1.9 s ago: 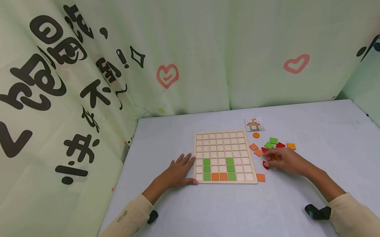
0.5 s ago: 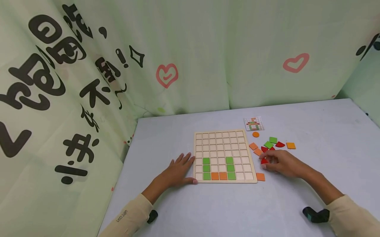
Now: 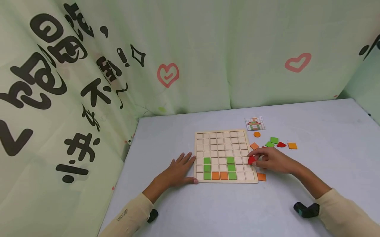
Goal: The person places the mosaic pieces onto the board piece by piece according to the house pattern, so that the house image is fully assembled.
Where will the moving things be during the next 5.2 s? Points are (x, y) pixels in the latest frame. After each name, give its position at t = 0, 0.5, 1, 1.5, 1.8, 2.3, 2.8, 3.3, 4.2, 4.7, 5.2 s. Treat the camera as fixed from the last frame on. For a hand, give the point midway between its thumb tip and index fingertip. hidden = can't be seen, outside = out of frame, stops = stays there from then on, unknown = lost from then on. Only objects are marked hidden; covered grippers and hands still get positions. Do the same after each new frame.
red quarter-circle tile: (252, 160) (234, 156) (218, 153) (210, 152) (208, 152) (201, 154) stops
right hand: (255, 159) (238, 155) (223, 153) (215, 152) (212, 152) (207, 154) (206, 154) (207, 154) (257, 147) (291, 143) (295, 146)

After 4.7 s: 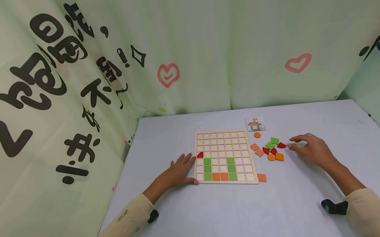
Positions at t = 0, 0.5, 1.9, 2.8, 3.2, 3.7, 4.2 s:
yellow-orange square tile: (292, 146) (292, 146) (292, 146) (281, 146) (267, 147) (249, 149) (235, 150)
right hand: (291, 144) (295, 146) (295, 146) (283, 144) (271, 147) (255, 149) (241, 149)

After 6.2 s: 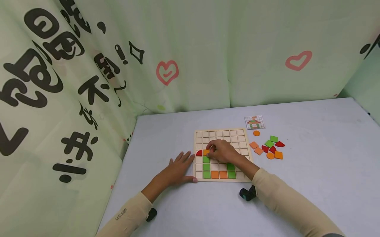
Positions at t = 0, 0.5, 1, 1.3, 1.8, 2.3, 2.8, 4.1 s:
salmon-orange square tile: (261, 176) (261, 176) (261, 176) (261, 176) (261, 176) (261, 176) (261, 177) (256, 168)
right hand: (211, 152) (211, 152) (211, 152) (211, 151) (237, 151) (258, 168) (260, 174) (257, 168)

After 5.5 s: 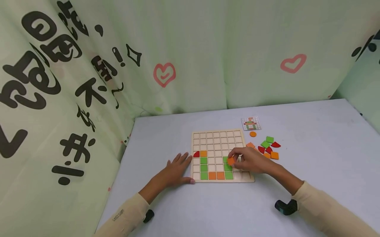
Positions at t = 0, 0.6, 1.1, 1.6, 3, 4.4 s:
salmon-orange square tile: (232, 161) (219, 155) (212, 153) stops
right hand: (235, 162) (222, 155) (216, 153) (214, 152) (219, 153) (252, 144)

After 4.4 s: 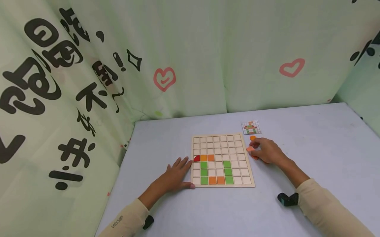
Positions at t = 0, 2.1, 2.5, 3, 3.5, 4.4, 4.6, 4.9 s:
salmon-orange square tile: (250, 149) (233, 156) (227, 157) (223, 157) (219, 157) stops
right hand: (253, 148) (237, 155) (231, 156) (227, 156) (223, 156) stops

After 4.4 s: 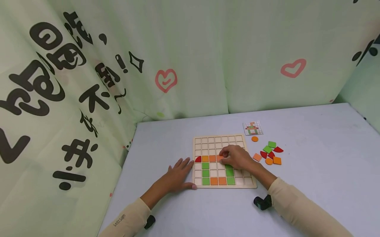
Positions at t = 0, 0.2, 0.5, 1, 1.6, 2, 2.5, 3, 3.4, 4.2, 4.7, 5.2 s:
salmon-orange square tile: (257, 157) (257, 157) (257, 157) (257, 157) (257, 157) (257, 157) (256, 156) (256, 157) (256, 156) (249, 155) (245, 157) (241, 157)
right hand: (224, 158) (224, 158) (224, 158) (226, 157) (254, 152) (260, 154) (259, 155) (258, 155) (257, 155) (255, 155) (249, 157) (245, 156)

